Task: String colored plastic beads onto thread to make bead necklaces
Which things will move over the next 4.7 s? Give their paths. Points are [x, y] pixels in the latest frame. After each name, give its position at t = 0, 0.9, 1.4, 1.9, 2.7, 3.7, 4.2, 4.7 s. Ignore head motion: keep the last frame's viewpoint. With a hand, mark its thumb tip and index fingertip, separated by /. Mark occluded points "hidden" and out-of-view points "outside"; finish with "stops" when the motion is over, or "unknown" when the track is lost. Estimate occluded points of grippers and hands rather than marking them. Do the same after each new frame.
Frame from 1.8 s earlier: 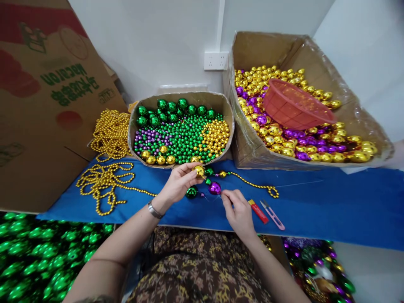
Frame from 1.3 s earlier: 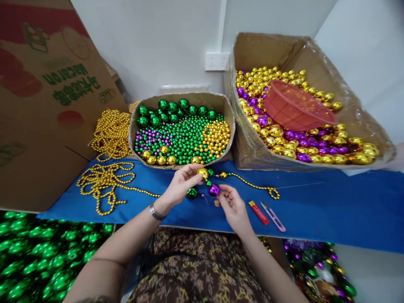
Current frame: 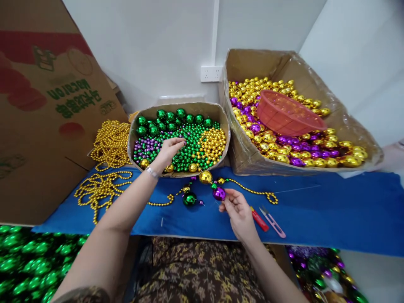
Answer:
medium gold bead: [206, 178] [202, 180] [210, 194] [210, 203] [213, 211] [198, 214] [190, 215] [190, 215]
medium purple bead: [219, 194] [217, 195] [218, 204] [217, 206] hidden hidden [173, 211] [173, 211]
small purple bead: hidden [191, 170] [207, 189] [214, 184] [219, 208] [199, 214] stops
long beading needle: [213, 186] [210, 188] [214, 199] [217, 187] [307, 152] [346, 179] [246, 170] [231, 176]
left hand: [184, 143]/[186, 142] [193, 170]/[190, 167] [206, 186]/[206, 188] [215, 172]/[214, 173] [224, 216]/[218, 208] [199, 218]/[201, 203] [179, 175]/[180, 169] [169, 161]/[164, 151]
right hand: [225, 199]/[224, 191] [225, 201]/[224, 193] [224, 204]/[221, 198] [221, 196]/[215, 196] [285, 184]/[279, 186] [328, 182]/[320, 181] [240, 195]/[237, 191] [231, 199]/[227, 196]

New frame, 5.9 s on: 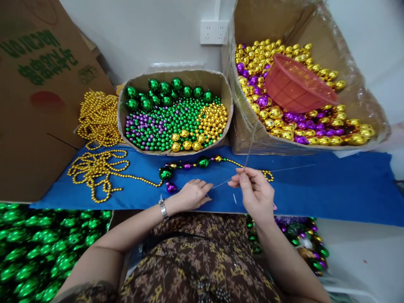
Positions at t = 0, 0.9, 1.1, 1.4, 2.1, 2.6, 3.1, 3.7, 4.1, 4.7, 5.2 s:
large green bead: hidden hidden hidden hidden hidden hidden hidden [159, 104] [179, 136] [173, 145] [177, 150]
long beading needle: [249, 151] [365, 148] [355, 157] [336, 163] [330, 156] [376, 159] [262, 149] [220, 152] [201, 161] [200, 170] [197, 177]
left hand: [211, 198]/[213, 188] [203, 190]/[198, 186] [203, 194]/[199, 186] [201, 196]/[200, 185] [200, 197]/[205, 184] [196, 184]/[198, 179] [166, 114]/[164, 112] [162, 97]/[162, 97] [173, 128]/[180, 124] [166, 139]/[172, 132] [171, 144]/[174, 138]
right hand: [242, 174]/[238, 170] [320, 161]/[314, 156] [320, 161]/[319, 161] [301, 161]/[310, 166] [314, 158]/[306, 156] [355, 159]/[347, 160] [252, 168]/[246, 163] [223, 168]/[218, 166] [216, 179]/[210, 176] [216, 190]/[210, 188] [212, 194]/[207, 192]

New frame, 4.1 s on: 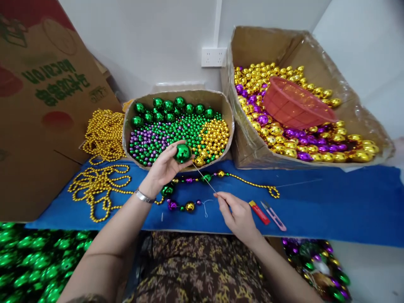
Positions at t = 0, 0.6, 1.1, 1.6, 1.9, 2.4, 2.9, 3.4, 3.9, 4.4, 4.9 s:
large green bead: [182, 153] [177, 163] [181, 168] [184, 170] [186, 172] [177, 170] [180, 180] [191, 183] [193, 185] [193, 185] [211, 194]
long beading needle: [205, 178] [203, 188] [201, 195] [200, 193] [201, 194] [205, 190] [205, 188] [207, 195] [208, 197] [208, 196] [203, 186]
left hand: [177, 146]/[184, 141] [170, 157]/[175, 150] [175, 162]/[178, 156] [178, 164]/[180, 156] [183, 168]/[183, 160] [176, 169]/[176, 157] [178, 178]/[184, 166] [193, 186]/[193, 171] [195, 187]/[195, 172] [196, 187]/[195, 172] [193, 186]/[195, 168]
right hand: [220, 198]/[214, 194] [221, 210]/[215, 207] [217, 214]/[211, 211] [217, 212]/[211, 210] [215, 212]/[210, 209] [224, 209]/[216, 205] [226, 206]/[219, 200] [219, 206]/[215, 202] [220, 209]/[213, 204] [220, 208]/[213, 203] [222, 207]/[216, 203]

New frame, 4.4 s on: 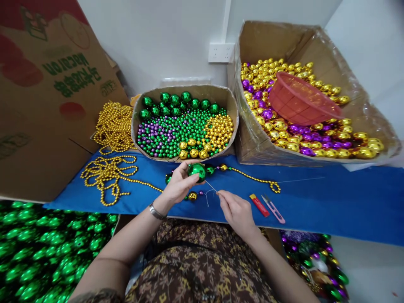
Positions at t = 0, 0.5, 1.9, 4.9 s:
large green bead: [198, 173] [214, 184] [223, 179] [224, 194]
long beading needle: [211, 186] [206, 176] [213, 166] hidden
left hand: [200, 175]/[200, 162] [198, 174]/[200, 158] [216, 144]/[219, 144] [229, 213]/[241, 198]
right hand: [222, 197]/[216, 193] [224, 196]/[218, 193] [233, 192]/[227, 188] [239, 182]/[235, 181]

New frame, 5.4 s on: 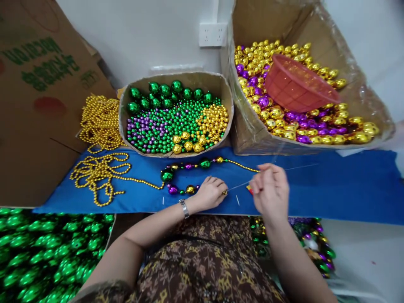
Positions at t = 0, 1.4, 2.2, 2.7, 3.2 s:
red plastic basket: [299, 84] [299, 84] [299, 84] [336, 63] [391, 31]
small gold bead: [225, 193] [204, 181] stops
long beading needle: [275, 158] [226, 155] [234, 144] [208, 157] [205, 163]
left hand: [227, 193]/[227, 190] [204, 142]/[204, 141] [237, 153]/[239, 151] [219, 165]/[221, 169] [216, 173]/[218, 178]
right hand: [267, 167]/[260, 168] [234, 176]/[227, 174] [237, 170]/[231, 170] unknown

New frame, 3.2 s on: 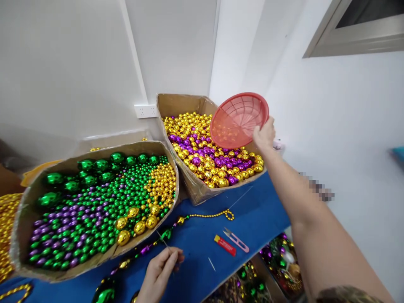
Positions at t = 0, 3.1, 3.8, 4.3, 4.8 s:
red plastic basket: [239, 120] [163, 135] [115, 166] [126, 159] [229, 121]
long beading needle: [164, 242] [159, 253] hidden hidden [147, 250]
scoop of purple and gold beads: hidden [159, 157] [123, 198] [124, 204] [124, 204]
left hand: [177, 252]/[183, 254] [168, 262]/[176, 270] [142, 246]/[151, 249] [139, 245]/[149, 244] [152, 253]/[161, 252]
right hand: [260, 126]/[268, 117] [181, 144]/[178, 129] [146, 166]/[131, 146] [157, 163]/[143, 146] [237, 138]/[245, 129]

